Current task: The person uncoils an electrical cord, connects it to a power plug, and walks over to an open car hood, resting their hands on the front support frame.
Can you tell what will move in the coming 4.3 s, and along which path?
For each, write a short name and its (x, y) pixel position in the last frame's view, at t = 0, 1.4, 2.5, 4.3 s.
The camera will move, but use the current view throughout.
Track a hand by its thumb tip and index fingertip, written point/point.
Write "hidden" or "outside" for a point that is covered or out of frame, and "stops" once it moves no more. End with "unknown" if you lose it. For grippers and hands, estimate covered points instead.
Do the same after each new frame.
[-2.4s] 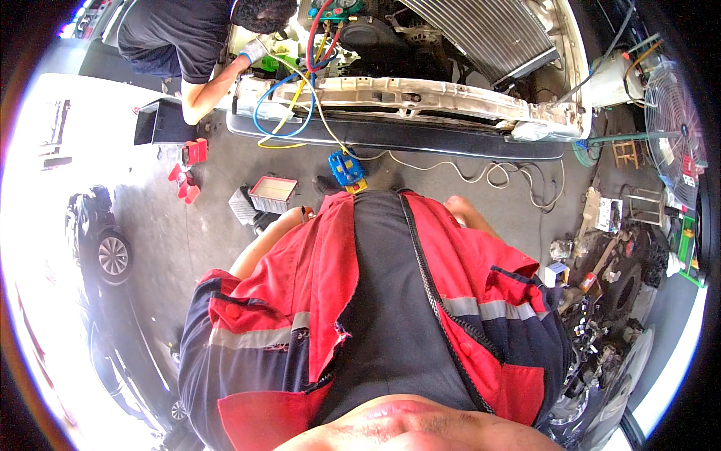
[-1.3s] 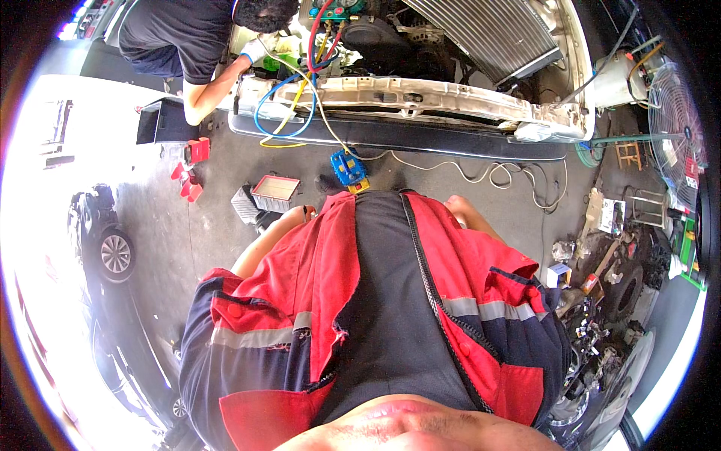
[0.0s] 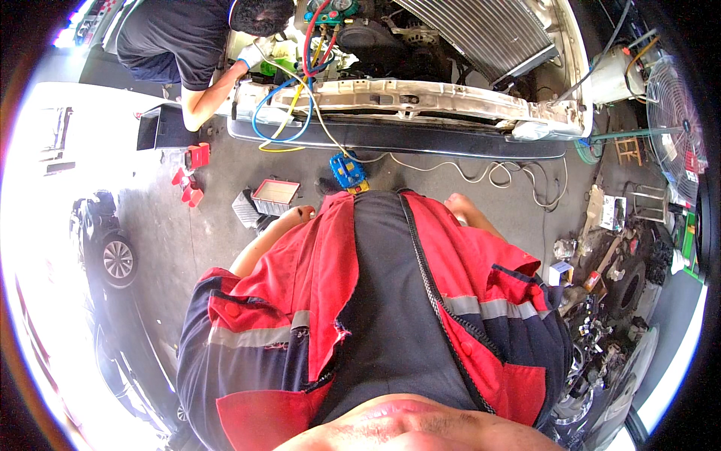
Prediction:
left hand: (318, 218)/(315, 211) (319, 217)/(316, 213) (320, 216)/(317, 212) (321, 389)/(357, 347)

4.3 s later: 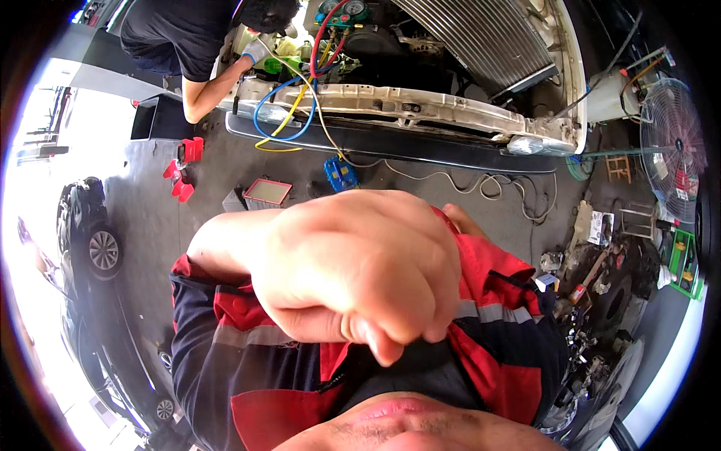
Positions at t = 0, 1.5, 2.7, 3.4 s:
left hand: (365, 382)/(393, 338) outside/(345, 438) (276, 177)/(272, 178) (268, 181)/(266, 182)
right hand: (436, 213)/(441, 216) (435, 213)/(439, 216) (406, 199)/(411, 206) (381, 185)/(390, 188)

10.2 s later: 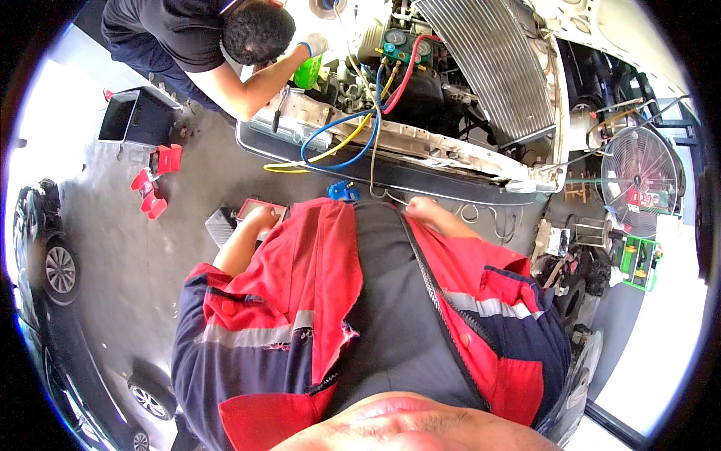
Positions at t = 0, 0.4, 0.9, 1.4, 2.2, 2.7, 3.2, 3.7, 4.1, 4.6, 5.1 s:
left hand: (282, 213)/(274, 213) (280, 226)/(274, 223) (282, 213)/(278, 212) (299, 140)/(294, 146) (326, 102)/(317, 98) (329, 110)/(321, 111) (332, 112)/(325, 110) (329, 113)/(323, 106) (328, 111)/(323, 101) stops
right hand: (410, 208)/(412, 212) (396, 218)/(400, 218) (404, 217)/(408, 220) (427, 172)/(429, 176) (437, 121)/(448, 113) (439, 128)/(443, 126) (441, 131)/(443, 132) (441, 125)/(443, 124) (443, 122)/(447, 119) (440, 124)/(443, 120) (439, 124)/(442, 122)

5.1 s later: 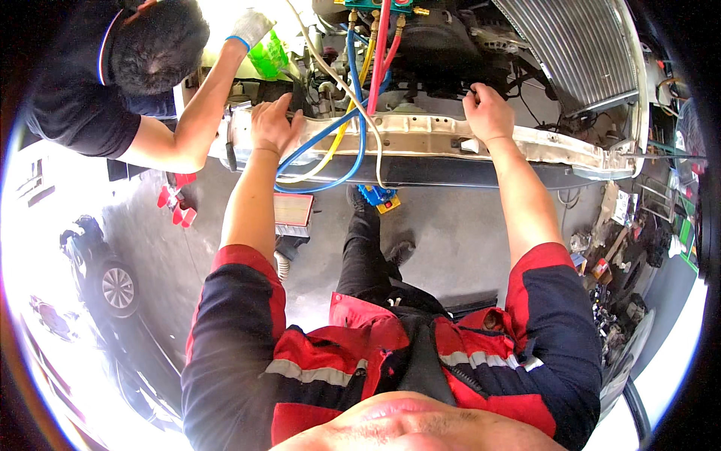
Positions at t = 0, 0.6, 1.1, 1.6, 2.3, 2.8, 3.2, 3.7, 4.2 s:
left hand: (299, 111)/(290, 95) (299, 112)/(291, 98) (299, 112)/(290, 99) (298, 112)/(291, 100) (301, 125)/(293, 118) (301, 134)/(293, 119) (301, 136)/(292, 120) (302, 135)/(294, 119) (299, 130)/(293, 121)
right hand: (469, 93)/(474, 86) (468, 92)/(474, 84) (469, 92)/(474, 84) (469, 93)/(475, 88) (472, 110)/(475, 105) (474, 116)/(475, 108) (475, 120)/(476, 112) (475, 120)/(476, 113) (475, 114)/(477, 109)

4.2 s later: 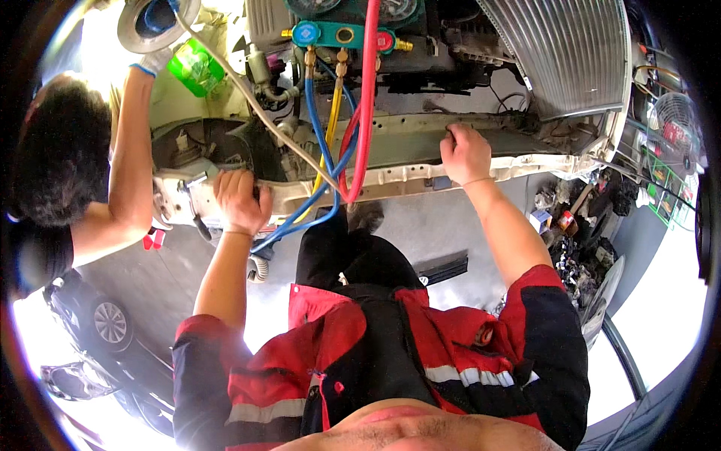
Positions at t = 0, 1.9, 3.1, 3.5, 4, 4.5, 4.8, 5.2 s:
left hand: (264, 186)/(254, 175) (256, 167)/(246, 172) stops
right hand: (448, 136)/(450, 128) (440, 123)/(447, 123) stops

